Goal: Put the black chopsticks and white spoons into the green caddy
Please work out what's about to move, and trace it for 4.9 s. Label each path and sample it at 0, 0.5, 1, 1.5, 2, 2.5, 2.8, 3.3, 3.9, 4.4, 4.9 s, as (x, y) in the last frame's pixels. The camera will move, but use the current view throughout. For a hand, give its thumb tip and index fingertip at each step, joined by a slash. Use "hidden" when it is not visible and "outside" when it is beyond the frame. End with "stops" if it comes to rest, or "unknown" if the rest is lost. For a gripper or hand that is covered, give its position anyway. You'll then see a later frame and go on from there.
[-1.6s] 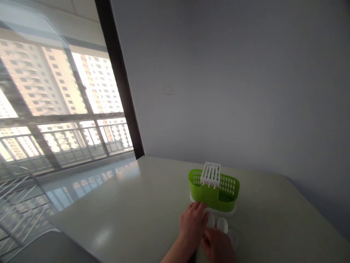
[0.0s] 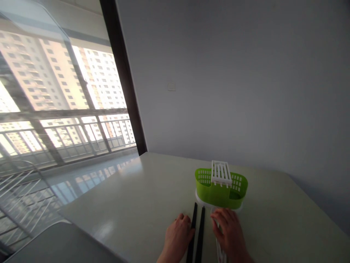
pair of black chopsticks: (192, 232) (194, 230) (195, 231) (168, 230) (176, 195) (180, 171) (204, 163) (211, 170) stops
pair of black chopsticks: (200, 234) (200, 234) (200, 234) (200, 234) (200, 234) (200, 234) (200, 234) (200, 234) (200, 234) (203, 234) (179, 224)
left hand: (191, 231)/(190, 226) (195, 232)/(193, 226) (194, 235)/(193, 225) (176, 219)/(180, 220) (176, 194)/(179, 193) (180, 171)/(182, 169) (203, 162)/(204, 161) (209, 170)/(209, 170) (195, 208)/(196, 207) (200, 245)/(198, 239) (177, 226)/(179, 224)
right hand: (216, 220)/(212, 217) (200, 243)/(198, 234) (199, 246)/(198, 233) (202, 242)/(202, 236) (204, 241)/(202, 235) (203, 237)/(205, 236) (209, 225)/(209, 230) (208, 225)/(209, 230) (207, 230)/(208, 236) (207, 232)/(206, 235) (207, 234)/(205, 235)

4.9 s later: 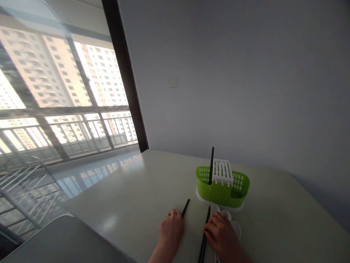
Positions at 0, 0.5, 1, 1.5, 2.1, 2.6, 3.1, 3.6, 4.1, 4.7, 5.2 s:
pair of black chopsticks: (178, 221) (174, 214) (191, 208) (195, 205) (206, 165) (209, 167) stops
pair of black chopsticks: (205, 235) (205, 235) (205, 235) (205, 235) (205, 235) (205, 235) (205, 235) (178, 235) (196, 220) (203, 217) (202, 161)
left hand: (177, 222)/(179, 221) (173, 214)/(176, 213) (190, 208)/(190, 211) (193, 205)/(195, 206) (206, 165)/(207, 165) (209, 166)/(208, 163) (202, 224)/(200, 218) (186, 220)/(190, 222) (194, 213)/(197, 212) (201, 216)/(204, 216) (202, 158)/(203, 158)
right hand: (206, 231)/(205, 232) (206, 230)/(205, 233) (200, 237)/(198, 221) (204, 230)/(200, 226) (206, 222)/(204, 224) (207, 224)/(204, 225) (217, 215)/(214, 211) (211, 221)/(206, 217) (200, 234)/(198, 224) (199, 236)/(198, 234) (206, 228)/(201, 224)

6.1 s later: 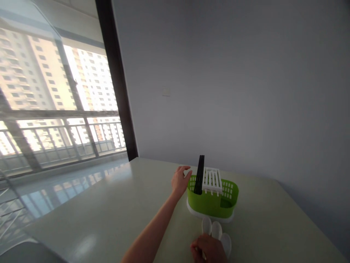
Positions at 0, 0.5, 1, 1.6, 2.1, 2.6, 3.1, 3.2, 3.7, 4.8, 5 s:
white plastic spoon: (207, 229) (207, 232) (199, 232) (190, 206) (194, 175) (194, 179) stops
white plastic spoon: (217, 232) (217, 232) (217, 232) (217, 232) (217, 232) (217, 232) (217, 232) (218, 236) (208, 227) (193, 178) (193, 177)
left hand: (190, 173)/(190, 170) (201, 221)/(200, 222) (194, 211)/(194, 215) (185, 197)/(187, 193) (191, 171)/(191, 170) (191, 174)/(190, 168) (205, 220)/(205, 222) (211, 227)/(210, 226) (200, 212)/(199, 216) (183, 173)/(182, 173) (187, 169)/(186, 171)
right hand: (195, 249)/(193, 252) (195, 255)/(194, 259) (196, 240)/(198, 241) (195, 241)/(194, 234) (197, 238)/(195, 237) (196, 239)/(195, 241) (189, 257)/outside (191, 256)/outside (195, 243)/(200, 253) (198, 236)/(202, 246) (198, 235)/(202, 244)

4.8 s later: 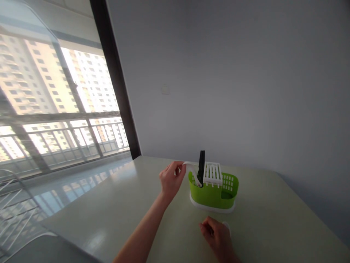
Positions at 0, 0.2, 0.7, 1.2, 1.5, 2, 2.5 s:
white plastic spoon: (227, 229) (227, 229) (227, 229) (224, 233) (222, 236) (208, 218) (198, 211)
left hand: (184, 167)/(184, 167) (188, 164)/(187, 166) (191, 169)/(190, 169) (199, 203)/(200, 204) (221, 224)/(219, 222) (202, 198)/(202, 198) (195, 200)/(196, 197)
right hand: (201, 225)/(205, 234) (201, 224)/(205, 233) (200, 226)/(204, 233) (209, 221)/(213, 232) (220, 213)/(221, 222) (208, 214)/(209, 211) (201, 224)/(200, 224)

